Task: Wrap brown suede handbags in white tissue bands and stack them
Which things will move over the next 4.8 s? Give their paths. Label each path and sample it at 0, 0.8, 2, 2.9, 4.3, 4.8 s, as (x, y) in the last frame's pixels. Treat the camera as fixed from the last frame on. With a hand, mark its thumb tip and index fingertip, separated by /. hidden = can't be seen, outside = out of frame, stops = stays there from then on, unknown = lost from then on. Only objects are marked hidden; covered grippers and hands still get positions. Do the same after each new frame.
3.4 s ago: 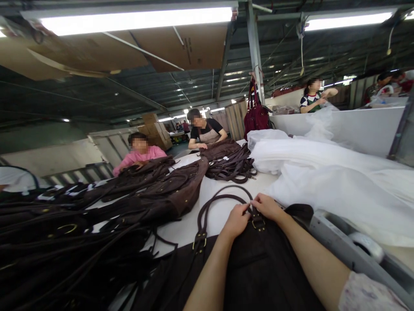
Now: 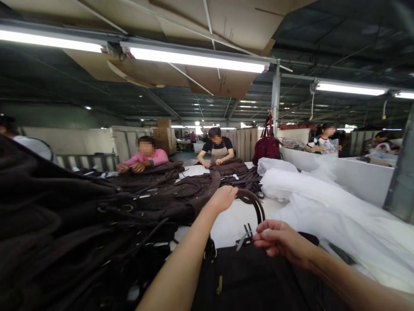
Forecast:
brown suede handbag: (249, 281) (251, 267) (253, 266) (254, 265) (247, 296) (246, 308)
narrow white tissue band: (243, 240) hidden (241, 181) (239, 186) (232, 204) (232, 204)
left hand: (240, 194)/(236, 196) (241, 190)/(236, 184) (240, 186)/(240, 191) (234, 189)/(243, 183) (216, 239)/(221, 238) (220, 239)/(216, 237)
right hand: (262, 232)/(260, 231) (243, 210)/(236, 210) (241, 188)/(240, 189) (241, 182)/(245, 177) (234, 229)/(234, 229) (233, 214)/(236, 210)

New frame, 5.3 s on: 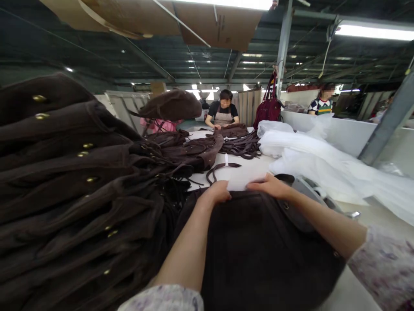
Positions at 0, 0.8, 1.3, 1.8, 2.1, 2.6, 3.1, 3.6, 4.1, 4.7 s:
brown suede handbag: (256, 246) (249, 240) (273, 191) (243, 222) (246, 228) (243, 224) (238, 222) (238, 223) stops
wide white tissue sheet: (241, 177) (229, 154) stops
left hand: (237, 199)/(235, 194) (255, 302)/(245, 268) unknown
right hand: (248, 188)/(246, 187) outside/(292, 269) (292, 249)/(290, 243) (290, 251)/(285, 230) (300, 242)/(290, 230) (316, 234)/(301, 228) (314, 230)/(306, 230) (330, 244)/(308, 238) (344, 252)/(312, 246) (308, 243)/(294, 234)

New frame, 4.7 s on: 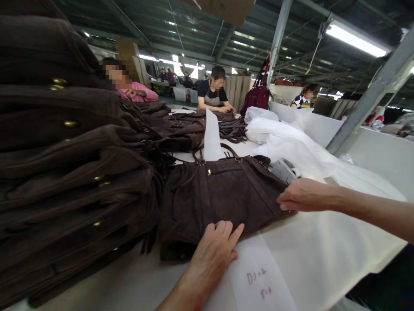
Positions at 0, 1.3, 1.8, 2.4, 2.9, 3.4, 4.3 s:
brown suede handbag: (220, 199) (231, 204) (220, 188) (220, 188) (220, 188) (220, 188) (216, 195)
right hand: (280, 206)/(269, 201) (240, 248)/(223, 230) unknown

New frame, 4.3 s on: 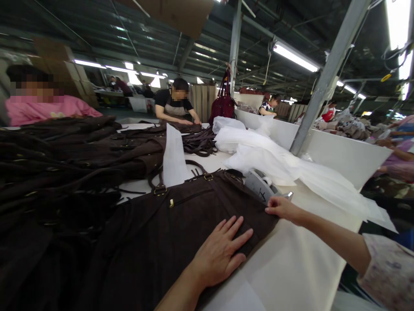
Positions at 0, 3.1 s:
brown suede handbag: (184, 238) (188, 229)
right hand: (265, 212)/(270, 211) (170, 144)/(169, 148)

